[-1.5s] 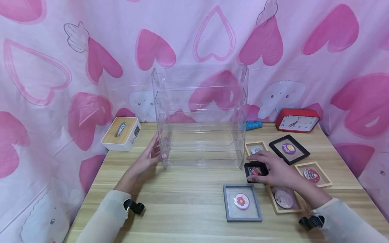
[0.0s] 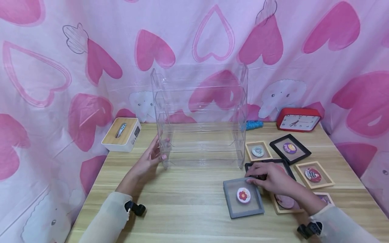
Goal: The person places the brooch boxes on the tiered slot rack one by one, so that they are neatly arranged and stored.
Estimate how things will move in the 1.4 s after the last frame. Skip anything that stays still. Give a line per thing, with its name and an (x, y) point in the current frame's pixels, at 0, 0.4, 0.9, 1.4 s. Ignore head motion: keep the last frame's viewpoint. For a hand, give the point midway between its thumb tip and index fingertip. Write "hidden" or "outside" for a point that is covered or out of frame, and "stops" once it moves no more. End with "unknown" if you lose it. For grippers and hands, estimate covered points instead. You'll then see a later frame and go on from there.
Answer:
gray frame box with red flower brooch: (243, 197) (245, 182) (252, 153) (258, 122)
right hand: (248, 182) (253, 168) (266, 143) (277, 110)

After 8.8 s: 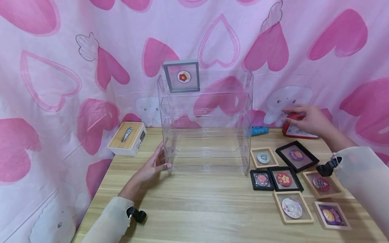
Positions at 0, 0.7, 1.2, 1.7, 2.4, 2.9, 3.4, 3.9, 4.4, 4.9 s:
black frame box with purple brooch: (297, 156) (297, 156) (297, 156) (298, 155) (299, 152) (301, 149) (302, 140) (298, 121) (299, 94) (295, 78)
right hand: (285, 116) (296, 141) (295, 145) (297, 144) (300, 140) (305, 136) (308, 126) (311, 106) (314, 76) (314, 57)

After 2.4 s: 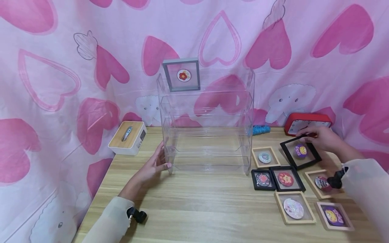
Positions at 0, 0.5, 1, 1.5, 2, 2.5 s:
black frame box with purple brooch: (301, 151) (303, 148) (304, 139) (300, 121) (301, 92) (297, 76)
right hand: (302, 139) (308, 135) (311, 126) (314, 105) (317, 74) (318, 55)

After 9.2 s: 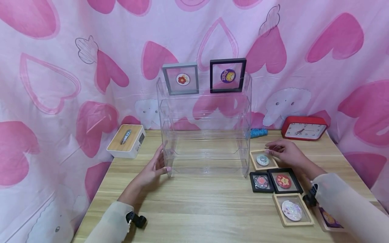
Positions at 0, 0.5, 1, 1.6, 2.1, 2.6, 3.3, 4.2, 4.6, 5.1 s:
small wooden frame box with green brooch: (263, 160) (263, 160) (265, 158) (268, 153) (278, 137) (281, 122) (248, 108) (201, 98) (191, 102) (189, 105)
right hand: (268, 149) (266, 152) (269, 150) (276, 143) (290, 127) (296, 111) (264, 97) (210, 90) (198, 93) (196, 96)

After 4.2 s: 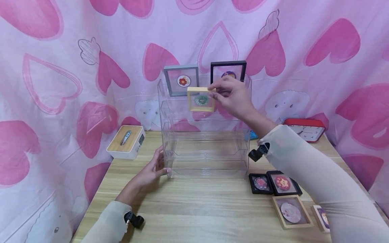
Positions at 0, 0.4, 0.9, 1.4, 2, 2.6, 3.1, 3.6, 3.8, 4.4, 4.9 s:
small wooden frame box with green brooch: (201, 100) (192, 103) (189, 106) stops
right hand: (210, 91) (199, 95) (196, 98) (195, 98) (213, 95) (241, 102) (266, 114) (279, 144) (282, 155) (286, 173) (286, 173)

